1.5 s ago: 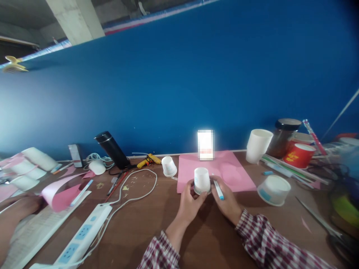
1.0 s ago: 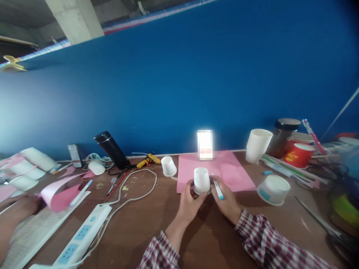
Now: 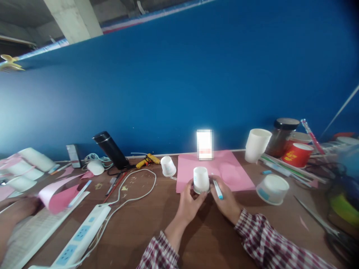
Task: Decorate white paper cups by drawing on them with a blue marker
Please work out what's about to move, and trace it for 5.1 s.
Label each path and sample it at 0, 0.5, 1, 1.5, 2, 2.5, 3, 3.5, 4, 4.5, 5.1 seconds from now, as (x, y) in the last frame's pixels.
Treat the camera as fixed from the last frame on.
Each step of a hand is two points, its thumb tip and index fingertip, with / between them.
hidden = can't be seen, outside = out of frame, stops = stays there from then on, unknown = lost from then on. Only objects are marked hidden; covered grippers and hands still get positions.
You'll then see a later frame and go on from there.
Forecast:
white marker with blue end: (218, 189) (218, 189) (218, 189) (218, 190) (218, 190) (222, 188) (225, 193) (224, 199) stops
left hand: (207, 192)/(198, 179) (207, 192)/(197, 179) (207, 192)/(197, 179) (208, 193)/(197, 179) (208, 193)/(197, 179) (201, 186)/(198, 177) (201, 187)/(198, 178) (207, 190)/(201, 182) stops
right hand: (211, 183)/(207, 178) (211, 183)/(208, 178) (211, 183)/(208, 178) (211, 184)/(207, 178) (211, 184)/(208, 178) (215, 182)/(213, 173) (215, 190)/(209, 185) (212, 193)/(210, 191) stops

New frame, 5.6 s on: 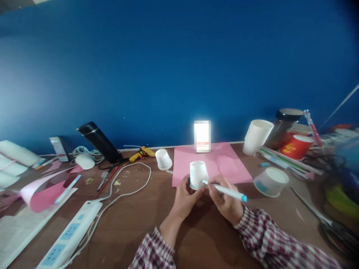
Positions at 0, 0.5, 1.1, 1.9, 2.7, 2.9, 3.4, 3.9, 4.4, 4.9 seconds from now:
white marker with blue end: (224, 191) (227, 189) (229, 188) (230, 187) (230, 186) stops
right hand: (210, 184)/(209, 185) (212, 182)/(211, 184) (214, 181)/(213, 182) (215, 180)/(214, 181) stops

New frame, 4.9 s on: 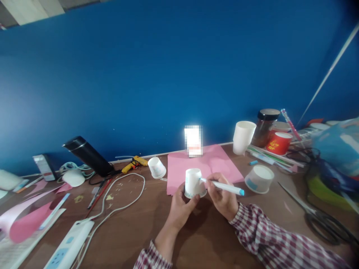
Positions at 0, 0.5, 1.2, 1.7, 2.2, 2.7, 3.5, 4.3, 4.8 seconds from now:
white marker with blue end: (223, 186) (223, 187) (223, 188) (218, 193) (217, 193) (217, 193) (218, 191) (220, 188) (220, 187)
right hand: (208, 181)/(208, 183) (208, 182)/(208, 183) (208, 183)/(207, 183) (204, 188)/(203, 187) (203, 188)/(202, 187) (203, 188)/(202, 187) (204, 186)/(203, 186) (206, 183)/(205, 184) (207, 183)/(206, 184)

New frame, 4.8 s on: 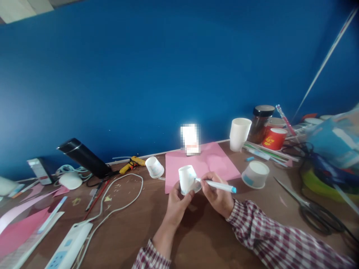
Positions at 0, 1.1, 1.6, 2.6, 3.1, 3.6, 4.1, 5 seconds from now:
white marker with blue end: (217, 185) (218, 183) (218, 182) (216, 189) (216, 189) (214, 190) stops

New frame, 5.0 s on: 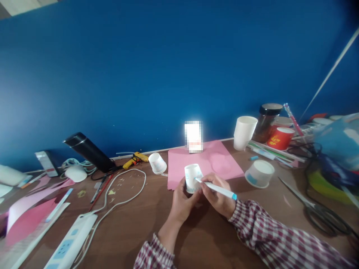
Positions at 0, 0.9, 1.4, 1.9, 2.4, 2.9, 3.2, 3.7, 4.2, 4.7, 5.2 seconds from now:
right hand: (203, 183)/(202, 183) (205, 181)/(204, 181) (207, 180)/(207, 177) (205, 181)/(203, 180) stops

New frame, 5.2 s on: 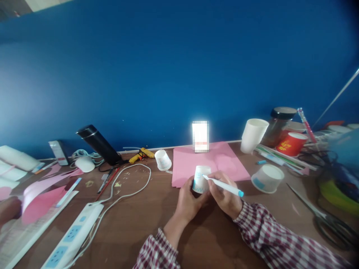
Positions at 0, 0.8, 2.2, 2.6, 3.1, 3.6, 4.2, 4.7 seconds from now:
left hand: (211, 190)/(204, 178) (204, 186)/(197, 174) (207, 188)/(201, 175) (208, 189)/(200, 174) (208, 189)/(200, 175) (209, 189)/(200, 175) (209, 189)/(201, 176) (206, 187)/(199, 175)

